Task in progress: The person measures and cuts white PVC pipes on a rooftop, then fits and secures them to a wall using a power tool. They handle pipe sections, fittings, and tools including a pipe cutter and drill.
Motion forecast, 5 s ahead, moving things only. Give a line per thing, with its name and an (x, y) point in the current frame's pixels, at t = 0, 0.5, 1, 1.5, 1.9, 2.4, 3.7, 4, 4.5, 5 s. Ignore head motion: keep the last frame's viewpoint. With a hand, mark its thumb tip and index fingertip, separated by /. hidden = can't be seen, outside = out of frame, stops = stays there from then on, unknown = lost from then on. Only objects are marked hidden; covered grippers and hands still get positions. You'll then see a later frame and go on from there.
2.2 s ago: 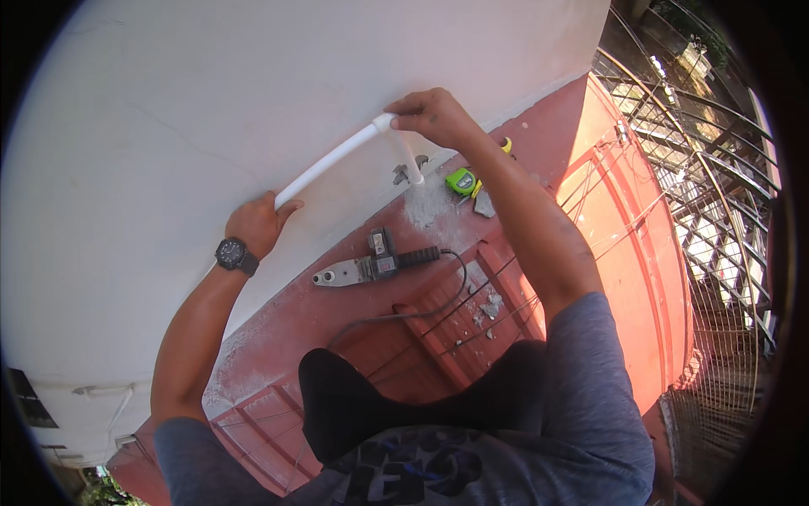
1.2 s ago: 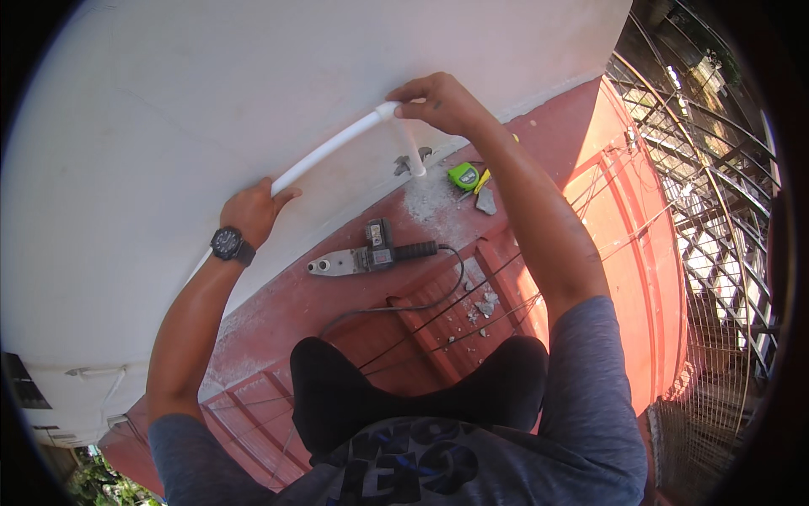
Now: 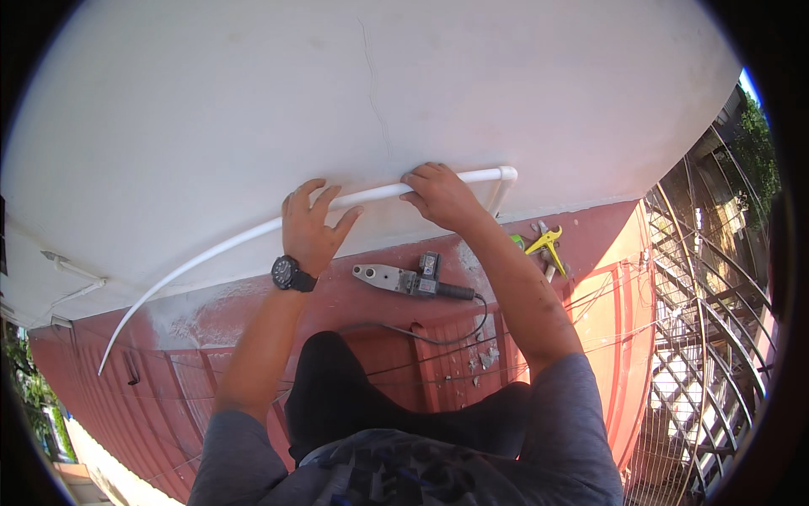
long white PVC pipe with elbow: (265, 229) (281, 220) (296, 211) (293, 208) (308, 204) (309, 197) (277, 167) (327, 132) (333, 133) (253, 180)
left hand: (355, 211)/(335, 185) (195, 251)/(189, 248) (194, 253)/(193, 241) (186, 248)/(183, 240) (185, 247)/(181, 242) (181, 243)/(175, 239) (162, 228)/(157, 229) (217, 204)/(211, 203) (247, 204)/(241, 203) (162, 231)/(155, 233)
right hand: (406, 197)/(405, 183) (403, 200)/(402, 186) (511, 179)/(512, 168) (507, 178)/(503, 167) (503, 180)/(499, 168) (500, 177)/(496, 165) (569, 384)/(563, 383) outside outside outside

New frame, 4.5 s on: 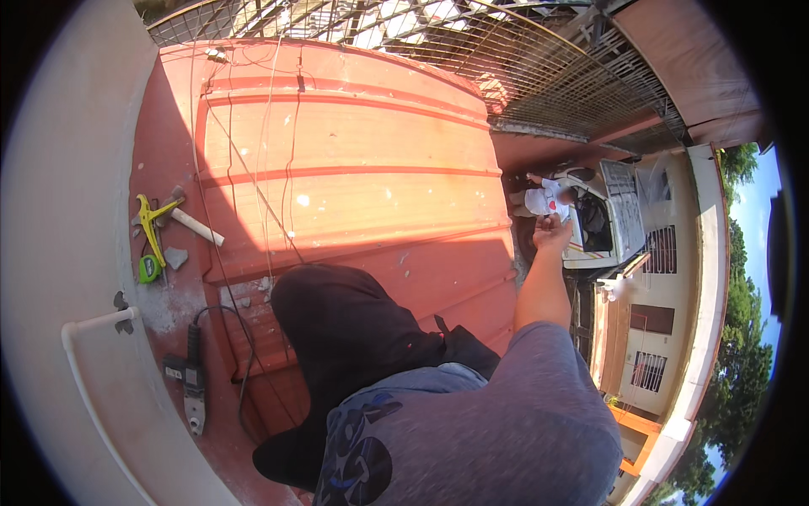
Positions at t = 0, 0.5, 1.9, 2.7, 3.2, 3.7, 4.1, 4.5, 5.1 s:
long white PVC pipe with elbow: (99, 424) (159, 489) (128, 486) (177, 483) (182, 481) (161, 491) (154, 484) outside (183, 485)
small white pipe fitting: hidden hidden (280, 230) (343, 177) hidden hidden hidden hidden hidden
left hand: (178, 502)/(180, 505) outside outside outside outside outside outside stops
right hand: (572, 224)/(554, 213) (536, 231)/(513, 227) (331, 206)/(337, 200) (340, 165)/(343, 166) (128, 277)/(127, 265) (68, 328)/(72, 310) (72, 328)/(74, 305) (69, 327)/(72, 303) (162, 228)/(175, 206)

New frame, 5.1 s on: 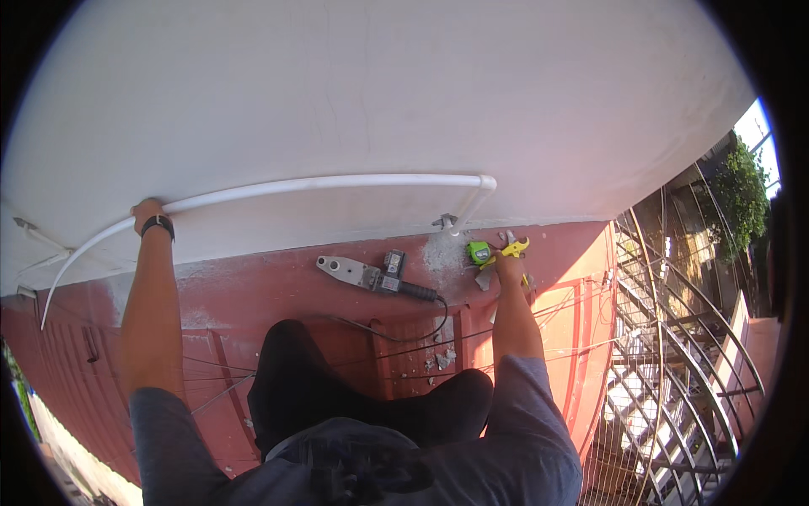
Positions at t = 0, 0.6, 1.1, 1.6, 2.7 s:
long white PVC pipe with elbow: (240, 192) (222, 191) (227, 196) (235, 193) (224, 194)
yellow pipe cutter: (512, 250) (457, 278) (228, 274) stops
left hand: (159, 199)/(146, 205) (147, 202)/(164, 211) (136, 203)/(155, 207) (140, 202)/(159, 207) (161, 208)/(147, 211)
right hand: (494, 252)/(506, 263) (470, 293)/(481, 299) (240, 291)/(244, 282) (295, 271)/(308, 266) (496, 60)/(548, 1)

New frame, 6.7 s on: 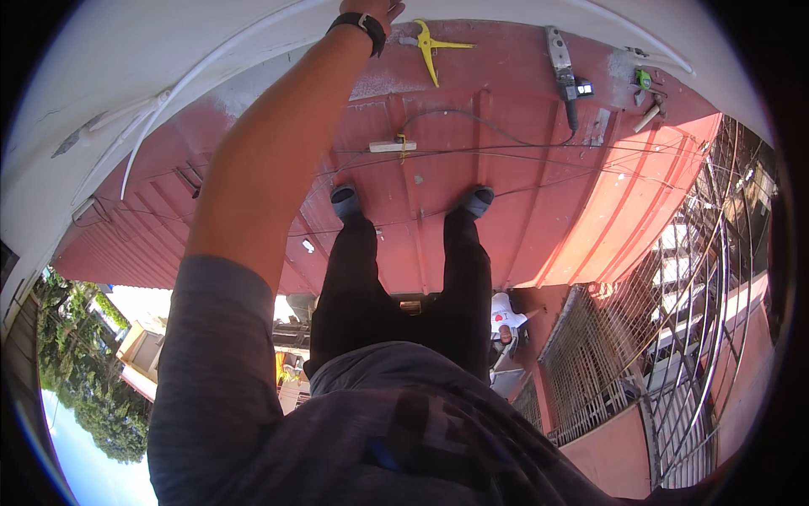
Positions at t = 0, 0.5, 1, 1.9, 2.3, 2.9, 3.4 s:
long white PVC pipe with elbow: (272, 20) outside outside outside outside outside outside
left hand: outside outside outside (238, 52)/(240, 40) (141, 99)/(154, 82) (145, 76)/(138, 77) (150, 63)/(140, 72)

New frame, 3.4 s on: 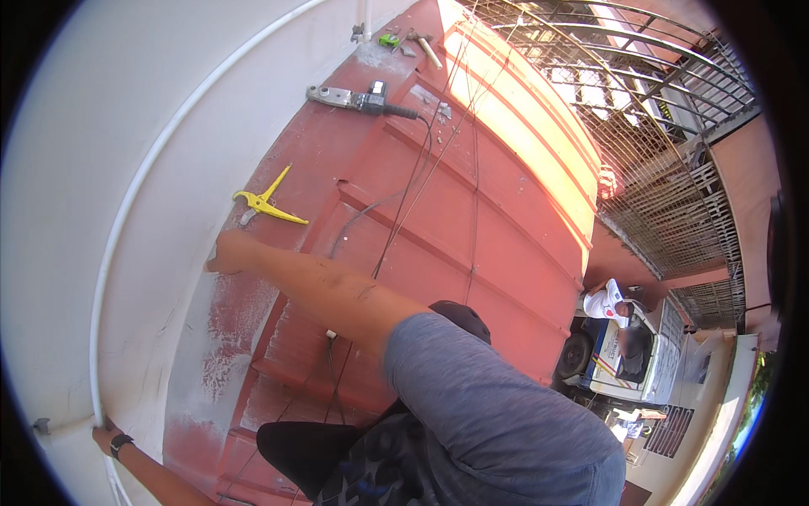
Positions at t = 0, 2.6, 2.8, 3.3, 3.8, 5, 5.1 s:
long white PVC pipe with elbow: (143, 171) hidden (81, 343) (122, 257) (118, 290) (108, 311) (110, 310)
right hand: (212, 265)/(229, 257) (263, 315)/(267, 295) (265, 319)/(268, 292) (272, 309)/(276, 278) (272, 306)/(275, 275) (110, 401)/(107, 378) (112, 400)/(110, 377)

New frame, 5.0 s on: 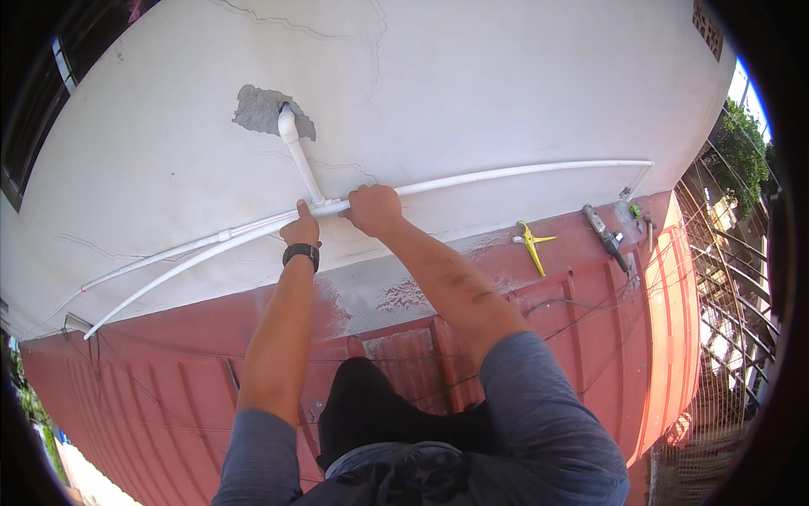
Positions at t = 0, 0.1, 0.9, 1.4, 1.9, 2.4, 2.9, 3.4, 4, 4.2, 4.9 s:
long white PVC pipe with elbow: (423, 186) (433, 188) (452, 165) (430, 182) (417, 183) (422, 183) (417, 182) (412, 184) (414, 180) (402, 180) (387, 183)
small white pipe fitting: hidden hidden hidden hidden hidden (366, 203) (366, 202) (362, 201) (398, 254) (482, 331) (435, 326)
left hand: (308, 203)/(301, 224) (314, 211)/(297, 225) (303, 210)/(297, 200) (330, 216)/(313, 208) (332, 213)/(316, 208) (332, 214)/(315, 207) (345, 209)/(316, 208) (347, 207)/(315, 213) (342, 202)/(310, 211) (337, 202)/(305, 213) (337, 203)/(303, 210)
right hand: (346, 216)/(363, 205) (349, 217)/(367, 209) (347, 214)/(357, 195) (370, 199)/(375, 181) (356, 204)/(361, 190) (355, 205)/(360, 192) (354, 203)/(361, 191) (351, 205)/(359, 191) (393, 259)/(398, 255) (468, 320)/(469, 326) (434, 333)/(437, 327)

